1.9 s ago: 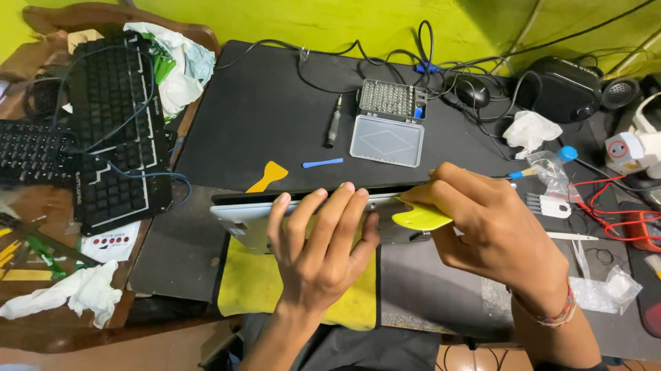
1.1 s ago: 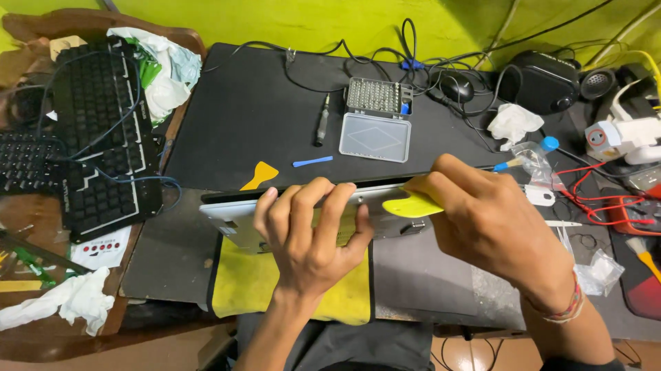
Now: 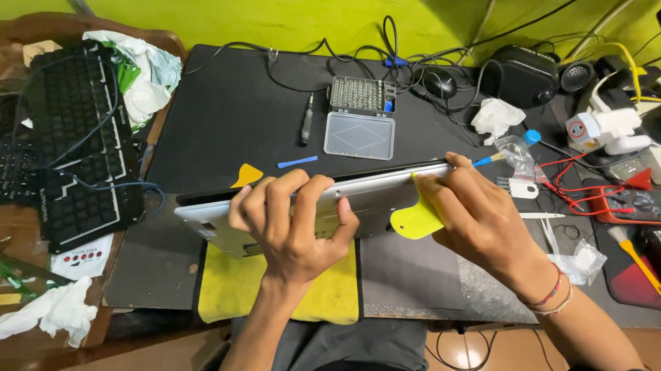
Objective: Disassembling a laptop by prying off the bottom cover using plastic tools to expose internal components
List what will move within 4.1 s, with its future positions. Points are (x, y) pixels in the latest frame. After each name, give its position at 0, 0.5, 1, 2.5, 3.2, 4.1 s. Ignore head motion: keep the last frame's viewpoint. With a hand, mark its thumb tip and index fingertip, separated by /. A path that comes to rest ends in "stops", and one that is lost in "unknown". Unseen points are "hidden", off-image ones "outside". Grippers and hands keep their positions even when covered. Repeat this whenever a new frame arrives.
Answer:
silver laptop: (315, 209) (313, 210) (322, 203) (341, 187) stops
yellow-green plastic scraper: (417, 216) (441, 175) (534, 139) (516, 190) (516, 196) (529, 174)
left hand: (338, 197)/(326, 186) (342, 196)/(330, 184) (423, 191)/(402, 170) (465, 152)/(447, 149) (462, 157)/(456, 157) (464, 156)/(458, 157)
right hand: (450, 194)/(421, 180) (431, 178)/(428, 183) (497, 163)/(503, 154) (472, 169)/(474, 168) (476, 167)/(475, 172) (478, 164)/(477, 172)

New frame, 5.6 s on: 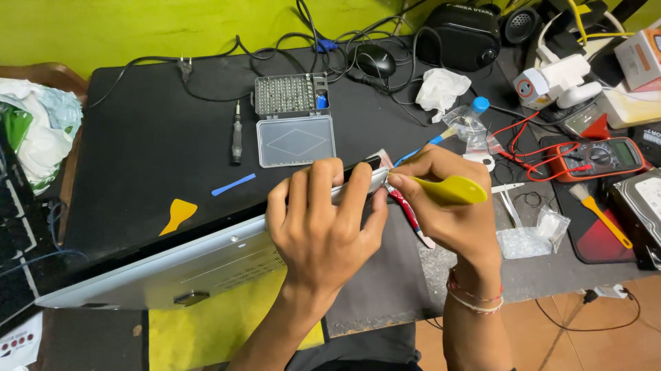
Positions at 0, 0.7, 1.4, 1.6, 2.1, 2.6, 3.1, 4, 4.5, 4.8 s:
silver laptop: (225, 250) (225, 250) (225, 258) (220, 258) (220, 255) (223, 260) (210, 269) (206, 278) (203, 262) (208, 261)
yellow-green plastic scraper: (444, 190) (447, 168) (449, 188) (447, 179) (445, 182) (449, 190) (422, 197) (348, 135) (240, 173) (237, 204)
left hand: (369, 176)/(363, 176) (371, 176)/(363, 174) (368, 184)/(369, 186) (369, 182)/(363, 181) (373, 179)/(357, 180) (365, 191)/(368, 193) (352, 204)/(347, 196) (292, 244)/(302, 253) (243, 257)/(207, 244) (235, 266)/(216, 251)
right hand: (392, 175)/(397, 186) (391, 170)/(396, 178) (390, 175)/(398, 182) (392, 176)/(401, 184) (395, 178)/(401, 181) (396, 188)/(411, 196) (390, 198)/(375, 199) (327, 159)/(344, 150) (261, 198)/(251, 183) (263, 223)/(260, 207)

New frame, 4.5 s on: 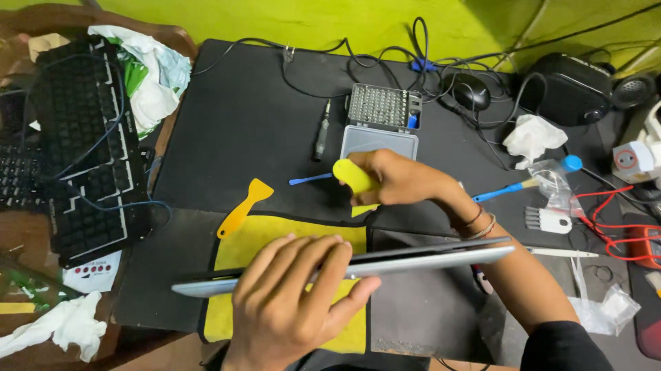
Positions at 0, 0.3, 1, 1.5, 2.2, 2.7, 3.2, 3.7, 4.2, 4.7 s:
silver laptop: (341, 268) (344, 268) (349, 266) (340, 272) (349, 292) (346, 291) (343, 280) (342, 279) (342, 280) (335, 283)
yellow-green plastic scraper: (357, 183) (331, 207) (320, 180) (462, 169) (460, 273) (466, 310) stops
blue plastic pry tool: (311, 178) (311, 178) (303, 184) (414, 169) (481, 208) (536, 241) (557, 276) (532, 296) (514, 301) (548, 302)
left hand: (380, 275)/(345, 252) (376, 283)/(347, 259) (374, 273)/(354, 250) (464, 270)/(470, 248) (464, 259)/(482, 254) (470, 260)/(479, 259) (476, 257)/(476, 252) (474, 259)/(476, 253) (472, 254)/(477, 254) (478, 266)/(478, 260)
right hand: (352, 206)/(347, 189) (338, 225)/(339, 209) (321, 190)/(327, 175) (427, 181)/(424, 167) (439, 264)/(458, 273) (512, 260)/(534, 238) (523, 256)/(545, 262) (511, 261)/(526, 277) (502, 263)/(501, 273) (527, 281)/(543, 289)

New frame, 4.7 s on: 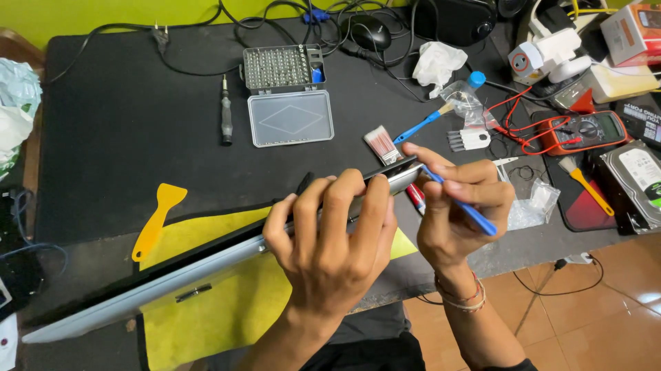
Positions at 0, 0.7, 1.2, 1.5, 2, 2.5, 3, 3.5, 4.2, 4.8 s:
silver laptop: (227, 258) (238, 249) (243, 246) (246, 241) (248, 249) (250, 246) (251, 249) (254, 242) (255, 242) (250, 231)
blue plastic pry tool: (459, 202) (479, 189) (476, 209) (469, 205) (468, 209) (477, 183) (473, 202) (471, 200) (471, 198) (461, 189)
left hand: (380, 188)/(380, 182) (388, 201)/(379, 184) (410, 194)/(375, 201) (413, 190)/(376, 200) (417, 199)/(388, 197) (414, 190)/(386, 193) (419, 198)/(386, 194) (406, 180)/(406, 172) (404, 182)/(405, 174) (400, 173)/(394, 162)
right hand: (437, 188)/(453, 192) (463, 179)/(473, 179) (458, 197)/(469, 202) (452, 190)/(462, 196) (441, 188)/(458, 200) (446, 182)/(461, 179) (451, 190)/(459, 196) (447, 188)/(460, 194) (444, 182)/(456, 189) (423, 176)/(440, 172)

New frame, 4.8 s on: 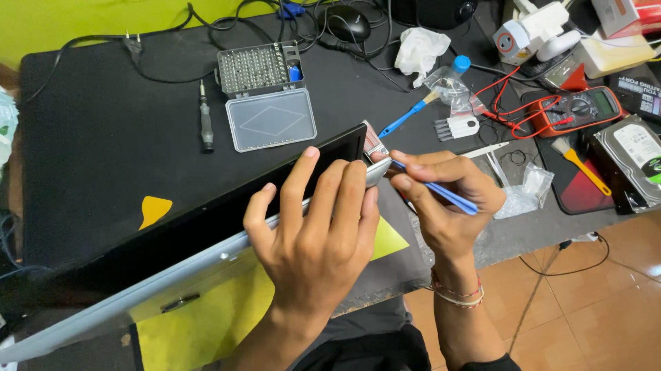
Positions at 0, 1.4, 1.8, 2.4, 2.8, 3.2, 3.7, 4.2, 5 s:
silver laptop: (209, 254) (255, 245) (251, 245) (237, 257) (231, 265) (228, 267) (221, 274) (214, 275) (215, 275)
blue plastic pry tool: (436, 188) (406, 197) (410, 200) (410, 190) (394, 183) (389, 175) (394, 171) hidden hidden
left hand: (364, 179)/(359, 167) (381, 173)/(364, 167) (384, 177)/(368, 165) (380, 181)/(365, 166) (378, 185)/(365, 169) (375, 188)/(365, 170) (384, 192)/(367, 173) (375, 190)/(360, 167) (375, 196)/(370, 181)
right hand: (397, 176)/(414, 172) (392, 189)/(387, 181) (394, 187)/(385, 178) (389, 177)/(393, 191) (393, 185)/(397, 194) (397, 179)/(402, 190) (405, 171)/(410, 190) (395, 174)/(403, 183) (399, 176)/(412, 177)

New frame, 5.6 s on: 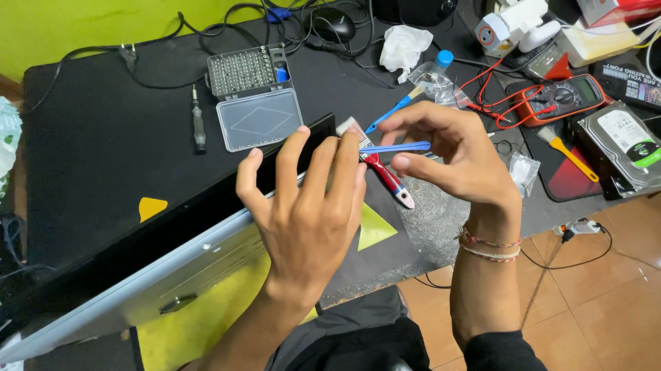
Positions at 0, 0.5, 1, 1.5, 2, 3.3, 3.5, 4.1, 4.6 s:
silver laptop: (198, 253) (209, 245) (202, 244) (208, 244) (197, 252) (170, 262) (170, 267) (174, 259) (172, 259)
yellow-green plastic scraper: (373, 227) (367, 217) (366, 216) (380, 213) (420, 135) (388, 122) (364, 145) stops
left hand: (352, 152)/(352, 132) (348, 157)/(348, 149) (344, 167)/(340, 161) (346, 168)/(342, 164) (342, 171)/(337, 163) (299, 195)/(279, 182) (286, 208)/(273, 195) (257, 216)/(246, 205) (257, 215)/(246, 204)
right hand: (393, 160)/(384, 129) (362, 229)/(367, 203) (362, 228)/(372, 196) (371, 221)/(374, 218) (396, 137)/(410, 137) (369, 138)/(380, 132) (348, 151)/(359, 150) (366, 141)/(356, 144) (349, 140)/(361, 140)

